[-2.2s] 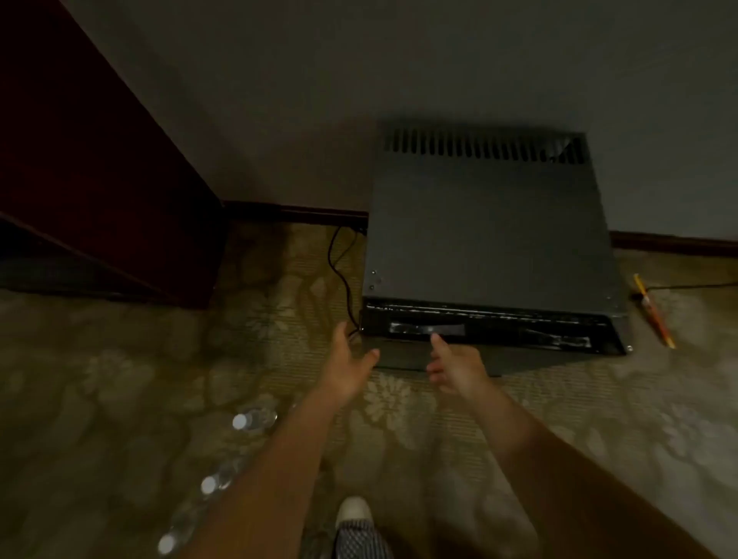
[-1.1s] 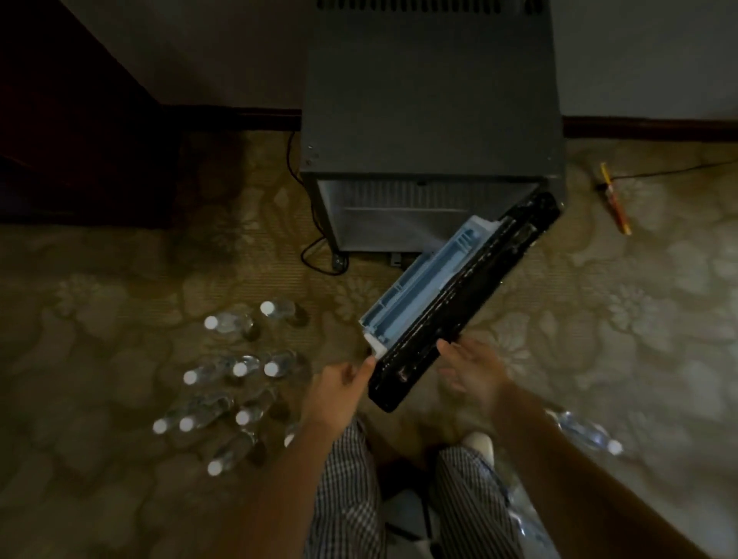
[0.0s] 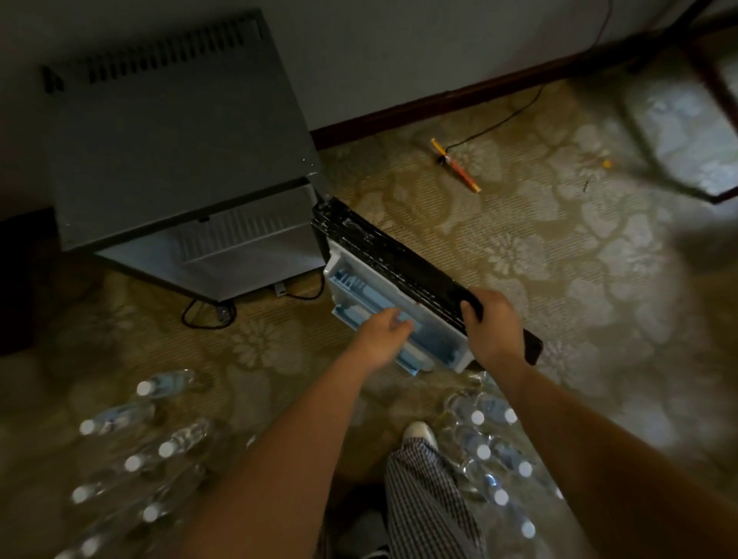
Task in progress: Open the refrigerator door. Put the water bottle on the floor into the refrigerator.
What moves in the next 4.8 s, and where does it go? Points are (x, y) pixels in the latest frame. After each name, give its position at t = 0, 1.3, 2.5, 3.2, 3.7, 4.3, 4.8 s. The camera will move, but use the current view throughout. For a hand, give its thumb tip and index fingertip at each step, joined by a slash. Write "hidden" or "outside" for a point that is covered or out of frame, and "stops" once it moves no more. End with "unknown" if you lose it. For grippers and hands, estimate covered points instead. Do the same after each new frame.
black mini refrigerator door: (415, 294) (365, 260) stops
clear water bottle with white cap: (187, 438) (187, 438) (187, 438) (177, 450) (141, 468) (78, 531) (142, 417)
left hand: (411, 315)/(405, 305) (248, 305)/(249, 309) (109, 506)/(115, 488) (184, 466)/(173, 443) (173, 475)/(146, 451) (111, 499)/(97, 484) (174, 395)/(158, 377)
right hand: (466, 301)/(465, 297) (275, 293)/(277, 302) (97, 487)/(102, 473) (158, 448)/(160, 437) (111, 482)/(116, 465) outside/(11, 527) (94, 403)/(115, 379)

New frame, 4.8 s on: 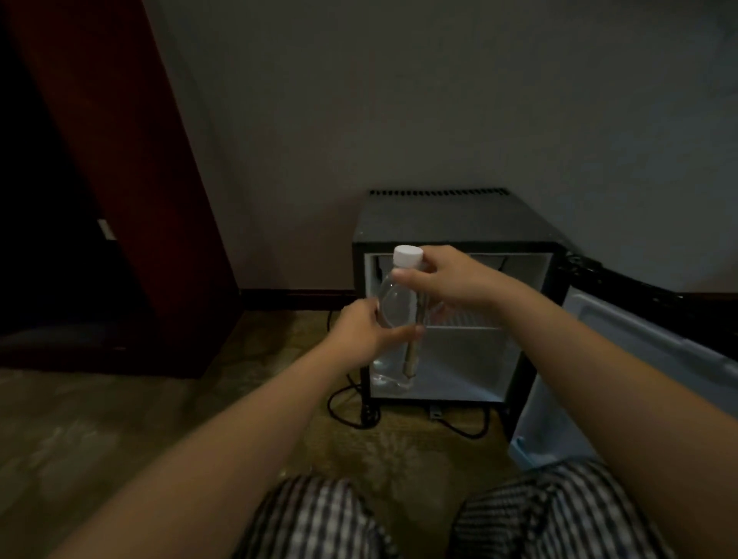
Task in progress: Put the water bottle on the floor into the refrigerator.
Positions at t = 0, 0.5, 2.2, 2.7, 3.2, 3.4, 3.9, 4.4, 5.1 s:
right hand: (389, 271)/(397, 276) (388, 301)/(401, 303) unknown

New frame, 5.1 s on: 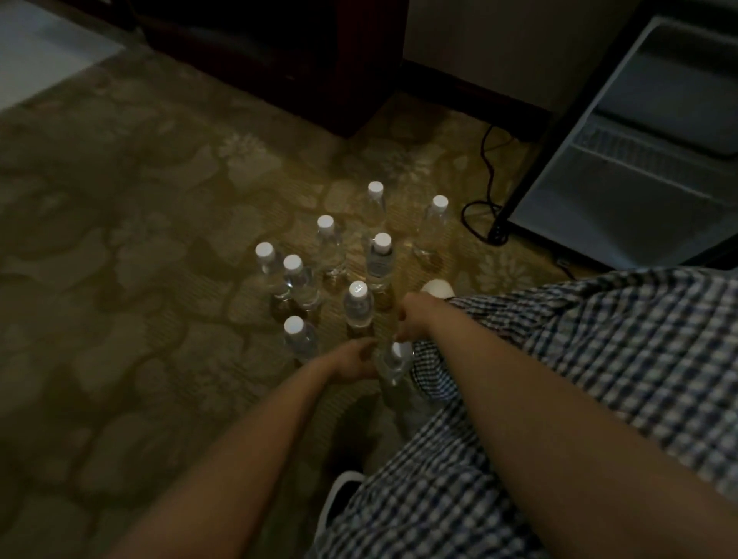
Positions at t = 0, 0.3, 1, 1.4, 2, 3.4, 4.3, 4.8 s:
clear water bottle with white cap: (394, 355) (390, 356) (370, 335) (378, 298) (504, 173) (633, 152) (572, 177) (572, 168)
left hand: (381, 373)/(380, 341) (391, 378)/(384, 342) (379, 364)/(371, 330) (386, 337)/(382, 291) (490, 224)/(479, 174) (635, 170)/(611, 156) (551, 201)/(546, 198) unknown
right hand: (394, 338)/(402, 326) (395, 350)/(402, 333) (376, 329)/(379, 314) (393, 288)/(371, 272) (519, 135)/(527, 116) (633, 123)/(644, 132) (567, 177)/(572, 172) (569, 175)/(573, 170)

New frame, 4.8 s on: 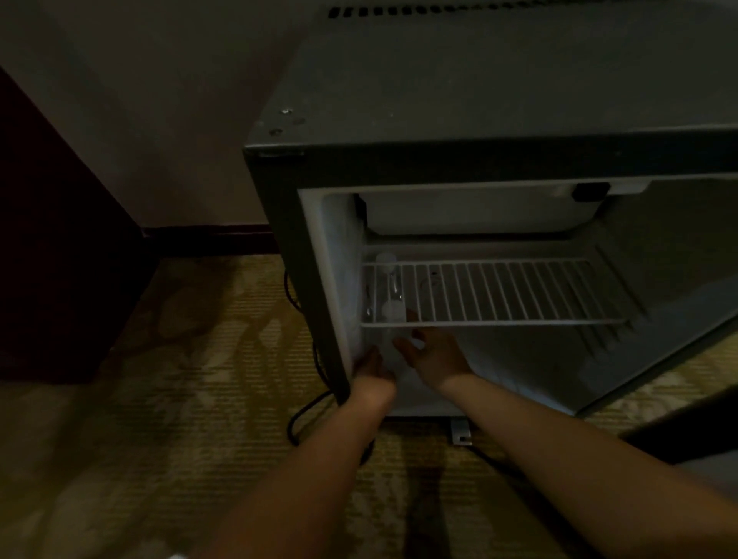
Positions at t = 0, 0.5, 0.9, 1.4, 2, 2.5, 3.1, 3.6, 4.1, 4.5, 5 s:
clear water bottle with white cap: (389, 343) (387, 324) stops
right hand: (394, 340)/(399, 319) (389, 321)/(397, 298) (418, 362)/(420, 364) (367, 487)/(379, 464) unknown

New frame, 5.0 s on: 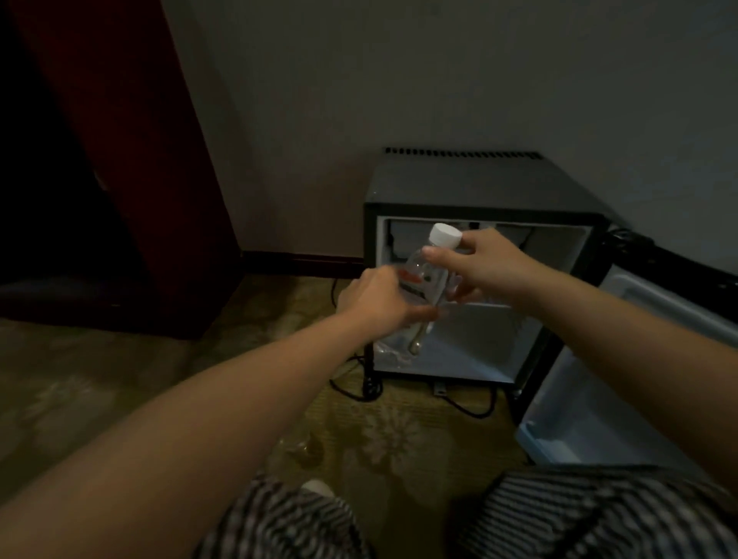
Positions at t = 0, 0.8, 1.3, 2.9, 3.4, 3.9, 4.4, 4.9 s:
clear water bottle with white cap: (420, 294) (436, 343) (432, 336) (424, 289) stops
left hand: (451, 313)/(425, 293) (448, 356)/(433, 339) (425, 344)/(427, 342) (423, 323)/(425, 334) (429, 340)/(426, 353) (365, 317)/(353, 323) (153, 445)/(158, 440) outside
right hand: (420, 248)/(423, 255) (429, 327)/(433, 326) (428, 324)/(432, 321) (429, 316)/(430, 318) (441, 334)/(443, 340) (390, 306)/(388, 307) (184, 450)/(191, 440) outside

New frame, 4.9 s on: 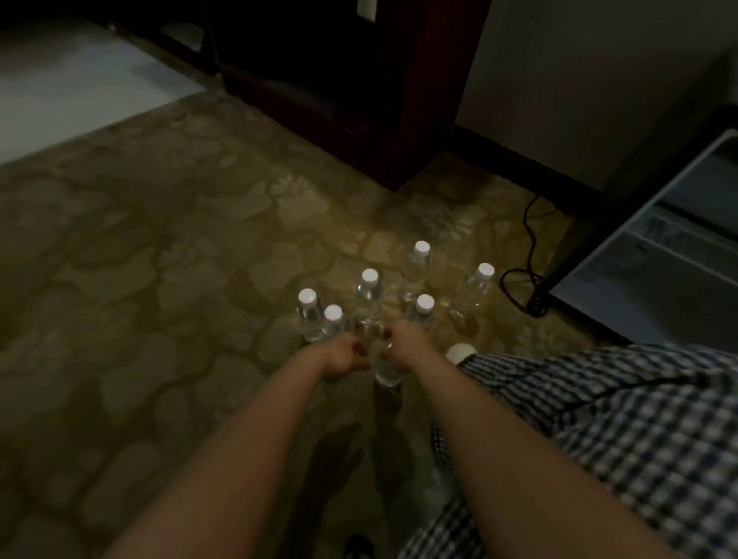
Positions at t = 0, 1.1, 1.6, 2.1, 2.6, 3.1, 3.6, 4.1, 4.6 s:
clear water bottle with white cap: (387, 362) (369, 375) (433, 343) (607, 265) outside outside (681, 269) (647, 285) (633, 283)
left hand: (368, 362)/(372, 355) (381, 402)/(372, 358) (439, 356)/(422, 315) (596, 296)/(574, 241) outside outside/(724, 230) (687, 289)/(671, 266) (628, 300)/(633, 289) (620, 299)/(614, 291)
right hand: (384, 346)/(383, 341) (366, 343)/(372, 349) (419, 279)/(430, 288) (600, 191)/(599, 207) outside outside (698, 242)/(694, 262) (649, 274)/(651, 274) (634, 274)/(637, 274)

